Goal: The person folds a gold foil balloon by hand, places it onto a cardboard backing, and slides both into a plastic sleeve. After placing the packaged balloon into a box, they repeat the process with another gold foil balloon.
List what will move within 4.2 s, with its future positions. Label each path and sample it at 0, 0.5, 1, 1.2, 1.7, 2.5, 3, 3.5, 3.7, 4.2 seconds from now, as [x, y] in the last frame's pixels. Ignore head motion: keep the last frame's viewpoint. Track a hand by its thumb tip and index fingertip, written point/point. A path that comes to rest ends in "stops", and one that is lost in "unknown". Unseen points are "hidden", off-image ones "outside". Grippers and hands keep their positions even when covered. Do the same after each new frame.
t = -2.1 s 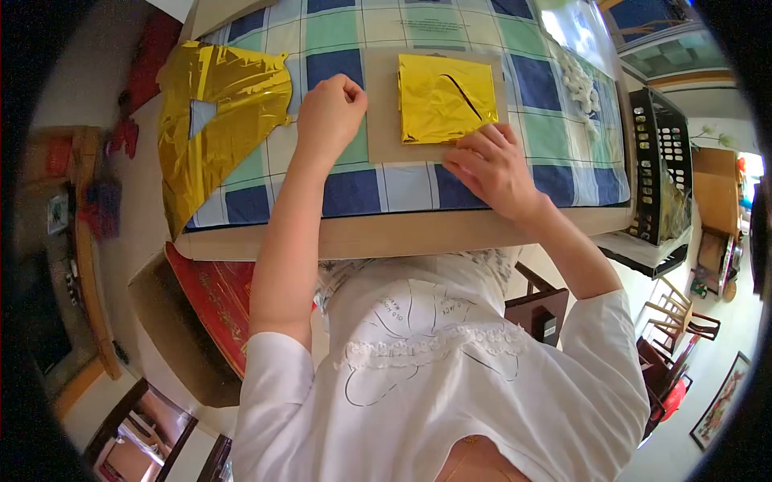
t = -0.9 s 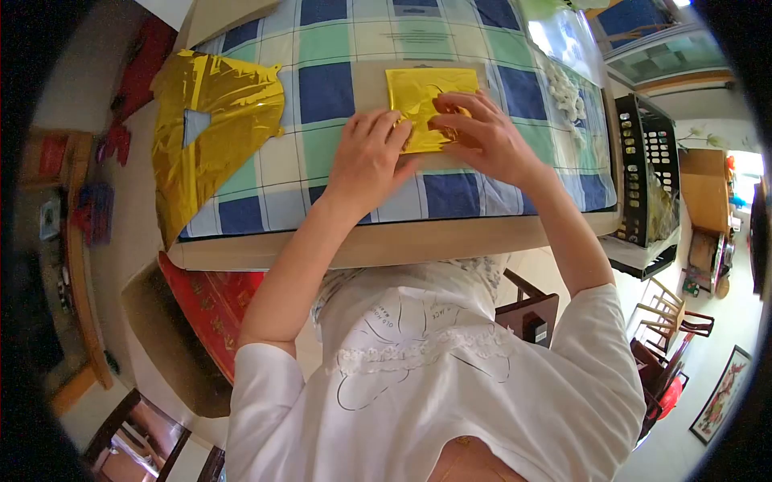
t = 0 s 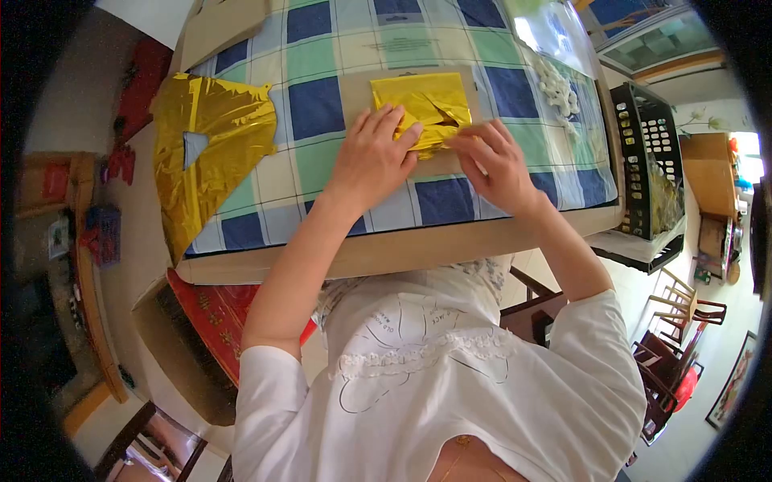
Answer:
cardboard backing card: [356, 96] [356, 96] [356, 96] [356, 96] [356, 96] [356, 96] [356, 96] [356, 96] [356, 96] [359, 113]
left hand: [408, 151]/[416, 124] [407, 149]/[417, 124] [408, 148]/[417, 125] [407, 148]/[416, 125] [406, 149]/[416, 126] [405, 150]/[415, 127] [413, 151]/[416, 127] [414, 156]/[416, 127] [420, 163]/[421, 128] [403, 170]/[419, 149]
right hand: [459, 165]/[446, 142] [458, 191]/[433, 167] [455, 189]/[431, 157] [455, 188]/[430, 154] [442, 177]/[428, 155] [453, 182]/[440, 156] [460, 181]/[438, 150] [456, 185]/[440, 158] [453, 182]/[440, 157] [448, 176]/[440, 154]

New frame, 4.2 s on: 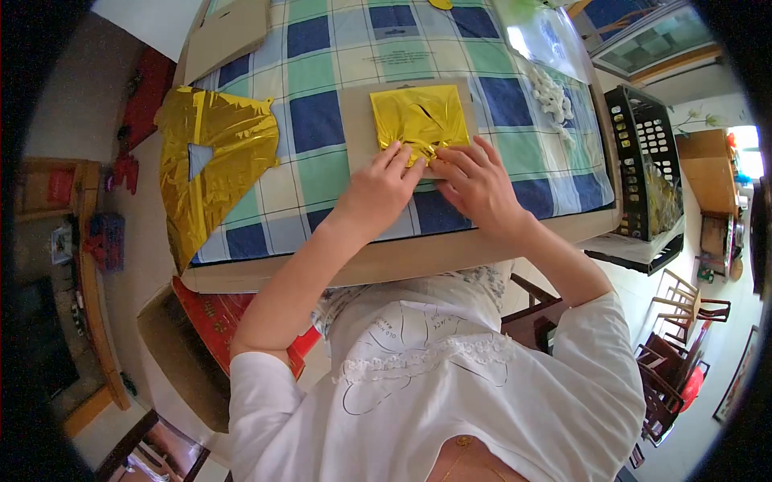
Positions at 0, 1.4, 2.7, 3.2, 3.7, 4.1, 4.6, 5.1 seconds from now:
folded gold foil balloon: [419, 120] [413, 92] [402, 89] [402, 77] [403, 91] [407, 99] [403, 98] [408, 129]
cardboard backing card: [358, 127] [355, 82] [345, 90] [346, 86] [346, 106] [350, 112] [348, 115] [345, 136]
clear plastic sleeve with printed warning: [402, 57] [402, 57] [394, 53] [396, 79] [394, 95] [397, 101] [395, 102] [399, 129]
left hand: [402, 181]/[417, 160] [341, 89]/[344, 79] [386, 86]/[389, 79] [408, 114]/[420, 106] [420, 183]/[414, 159] [416, 195]/[411, 164] [418, 202]/[415, 173] [404, 216]/[408, 189]
right hand: [444, 186]/[436, 165] [452, 125]/[451, 113] [437, 128]/[432, 114] [429, 117]/[422, 105] [430, 135]/[424, 121] [437, 150]/[429, 131] [410, 149]/[407, 135] [455, 194]/[446, 181]

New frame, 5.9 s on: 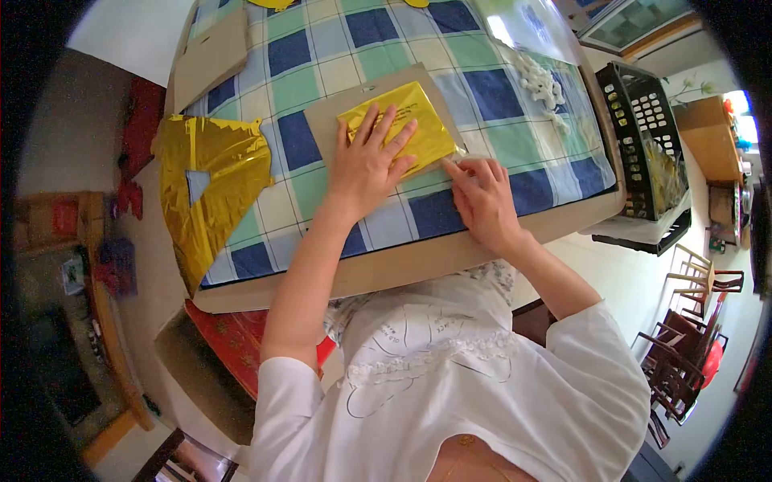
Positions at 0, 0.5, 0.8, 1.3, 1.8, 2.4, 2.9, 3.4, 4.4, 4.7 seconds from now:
cardboard backing card: [323, 127] [322, 119] [322, 119] [319, 122] [327, 130] [325, 126] [326, 124] [326, 122] [336, 147] [335, 150]
left hand: [412, 157]/[413, 124] [367, 133]/[365, 110] [370, 135]/[368, 107] [414, 147]/[397, 100] [425, 150]/[419, 109] [425, 150]/[421, 107] [426, 150]/[421, 106] [426, 149]/[421, 105] [440, 182]/[446, 171] [466, 189]/[464, 176]
right hand: [459, 190]/[447, 163] [460, 187]/[449, 156] [455, 187]/[441, 159] [454, 189]/[435, 164] [583, 121]/[585, 120] [573, 126]/[576, 128] [504, 198]/[509, 193] [474, 157]/[472, 147] [475, 155]/[481, 125] [472, 164]/[478, 139]

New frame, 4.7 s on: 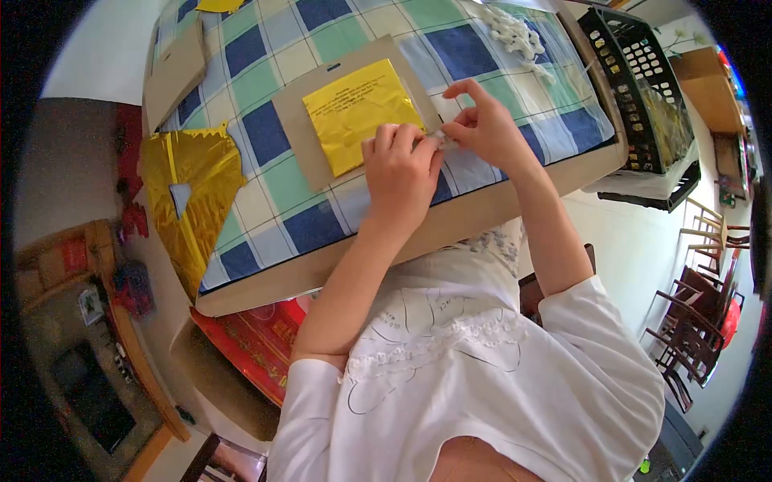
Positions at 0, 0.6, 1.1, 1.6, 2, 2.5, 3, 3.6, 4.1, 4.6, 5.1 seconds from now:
folded gold foil balloon: [362, 114] [360, 115] [363, 115] [364, 115] [364, 115] [364, 115] [366, 117] [367, 115] [367, 106] [365, 98] [329, 127]
cardboard backing card: [299, 139] [299, 136] [300, 138] [301, 135] [301, 135] [301, 135] [304, 131] [303, 125] [303, 118] [306, 118] [252, 150]
clear plastic sleeve with printed warning: [357, 113] [355, 114] [357, 114] [355, 113] [355, 113] [355, 113] [358, 114] [359, 112] [358, 104] [356, 95] [317, 119]
left hand: [440, 156]/[436, 143] [449, 150]/[442, 141] [440, 156]/[437, 150] [155, 225]/[161, 213] [135, 271]/[137, 266] [218, 221]/[209, 214] [328, 187]/[323, 175] [326, 174]/[320, 169] [312, 165]/[301, 145] [309, 160]/[288, 130] [262, 177]/[268, 172]
right hand: [444, 129]/[448, 101] [446, 129]/[450, 111] [449, 129]/[453, 117] [450, 129]/[443, 125] [453, 126]/[445, 128] [459, 152]/[449, 143] [449, 133]/[448, 130] [438, 122]/[437, 112] [438, 109]/[439, 93] [435, 89]/[443, 85] [431, 123]/[438, 116]

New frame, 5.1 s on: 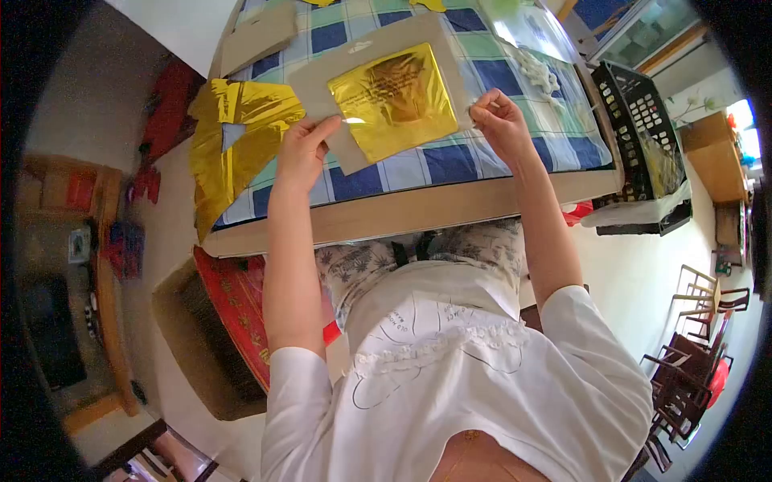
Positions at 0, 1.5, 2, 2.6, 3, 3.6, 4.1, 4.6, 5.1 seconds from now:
folded gold foil balloon: [393, 102] [182, 323] [196, 360] [228, 382] hidden hidden hidden hidden hidden
cardboard backing card: [322, 106] [177, 277] [187, 344] [228, 382] hidden hidden hidden hidden hidden
clear plastic sleeve with printed warning: [384, 96] [177, 309] [191, 355] [228, 381] hidden hidden hidden hidden hidden
left hand: [333, 119]/[337, 119] [241, 359]/[242, 359] [256, 377]/[254, 367] [224, 398]/[215, 394] [247, 376]/[250, 376] [246, 372]/[249, 374] [235, 369]/[236, 365] [208, 260]/[207, 254] [283, 137]/[283, 126]
right hand: [473, 109]/[478, 107] [179, 312]/[179, 303] [201, 355]/[203, 349] [235, 379]/[225, 372] [244, 282]/[239, 279] [299, 219]/[294, 219] [314, 202]/[305, 205] [302, 128]/[294, 127] [307, 109]/[294, 106]

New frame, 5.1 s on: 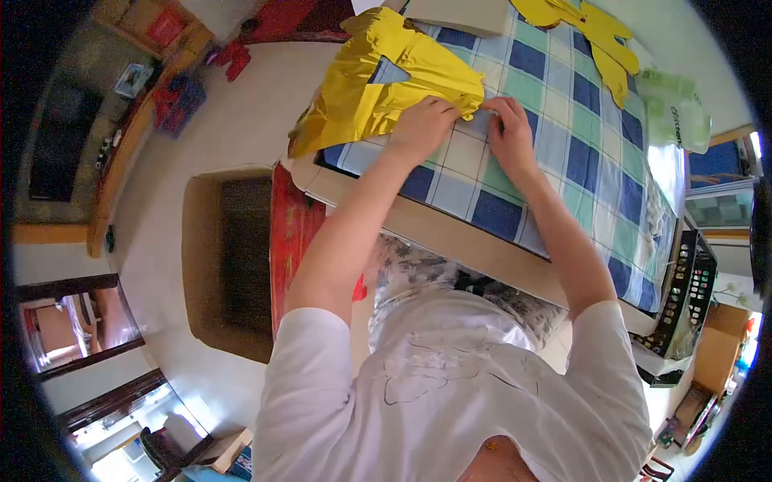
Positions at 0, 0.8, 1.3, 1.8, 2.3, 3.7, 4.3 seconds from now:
gold foil letter A balloon: [414, 87] [420, 86] [420, 86] [420, 86] [424, 81] [330, 78] [228, 88]
left hand: [451, 124]/[456, 113] [283, 93]/[284, 90] [283, 74]/[286, 74] [324, 61]/[313, 50] [458, 127]/[460, 117] [257, 44]/[266, 41] [170, 63]/[159, 71]
right hand: [492, 118]/[485, 107] [478, 120]/[470, 104] stops

